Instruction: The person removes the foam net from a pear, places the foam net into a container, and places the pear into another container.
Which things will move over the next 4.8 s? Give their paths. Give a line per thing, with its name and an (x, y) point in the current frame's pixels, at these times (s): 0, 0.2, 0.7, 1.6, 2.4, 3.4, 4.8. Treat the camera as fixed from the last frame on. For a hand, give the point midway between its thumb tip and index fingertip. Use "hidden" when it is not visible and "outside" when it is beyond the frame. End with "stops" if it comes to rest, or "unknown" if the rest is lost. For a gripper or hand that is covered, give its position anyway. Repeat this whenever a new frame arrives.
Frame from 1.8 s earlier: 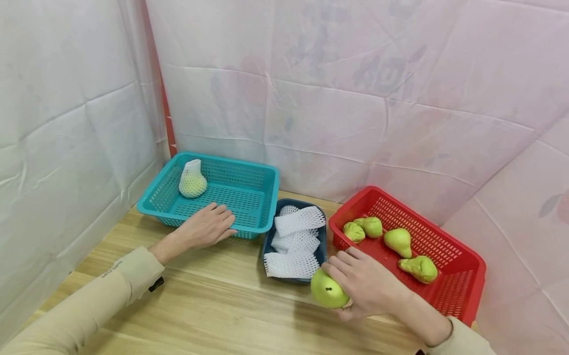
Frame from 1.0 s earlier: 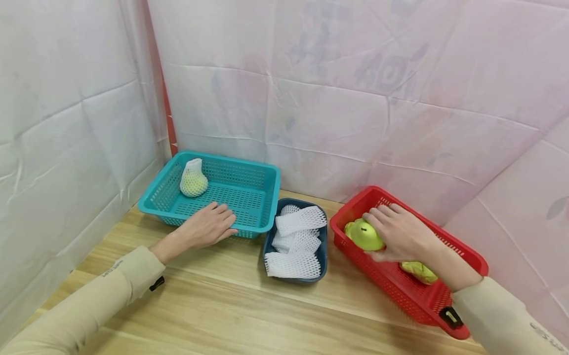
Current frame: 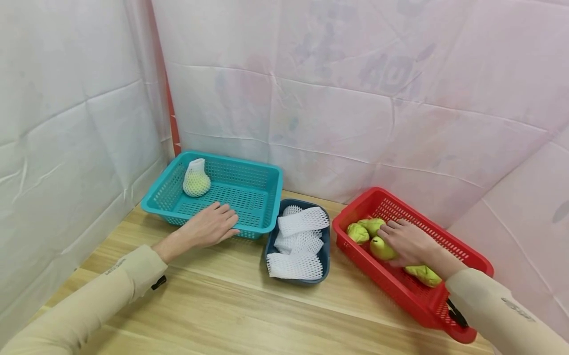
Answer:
green pear: (382, 248) (380, 249) (382, 250) (393, 257) stops
left hand: (240, 230) (240, 231) (240, 231) (239, 231) (241, 232) (218, 196) unknown
right hand: (395, 253) (393, 254) (393, 251) (392, 227) (369, 244) (376, 258) unknown

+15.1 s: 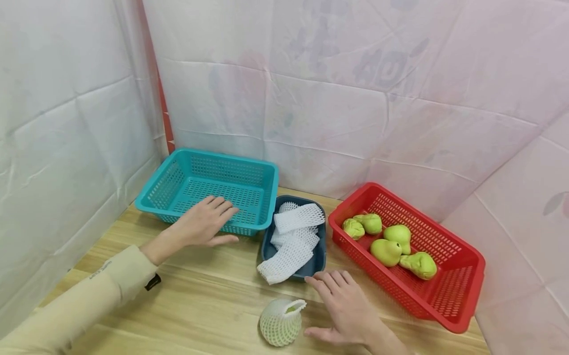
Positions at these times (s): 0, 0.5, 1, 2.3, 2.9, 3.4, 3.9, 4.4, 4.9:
white foam net: (282, 319) (282, 319) (282, 319) (280, 323) (282, 321) (282, 317) (282, 317) (286, 313) (295, 301)
left hand: (245, 227) (236, 228) stops
right hand: (313, 308) (297, 324) (291, 326) (292, 331) (295, 330) (298, 326) (301, 324) (306, 318) (316, 303)

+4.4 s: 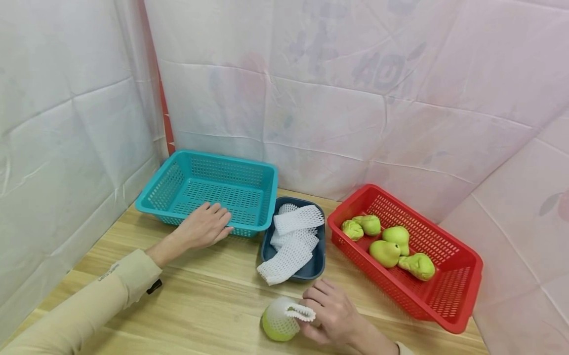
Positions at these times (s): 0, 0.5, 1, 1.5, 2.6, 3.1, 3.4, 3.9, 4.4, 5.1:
white foam net: (286, 314) (294, 302) (302, 272) (292, 262) (287, 243) (283, 238) stops
right hand: (306, 318) (316, 303) (322, 277) (315, 270) (311, 240) (308, 252) (306, 265) (301, 302) (290, 324) (285, 331)

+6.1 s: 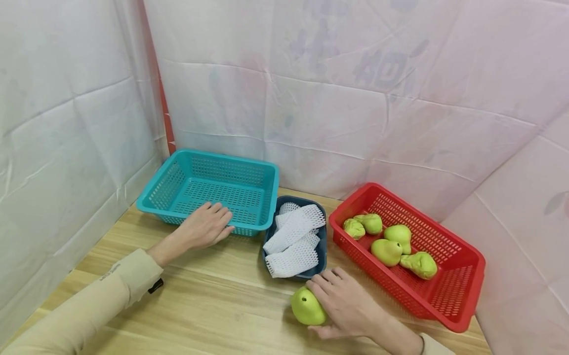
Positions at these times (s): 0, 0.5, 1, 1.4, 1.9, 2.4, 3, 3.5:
green pear: (308, 307) (334, 284) (373, 261) (399, 253) (417, 265) (412, 277) (408, 278) (401, 274)
right hand: (317, 313) (342, 289) (383, 263) (412, 257) (428, 272) (421, 286) (424, 284) unknown

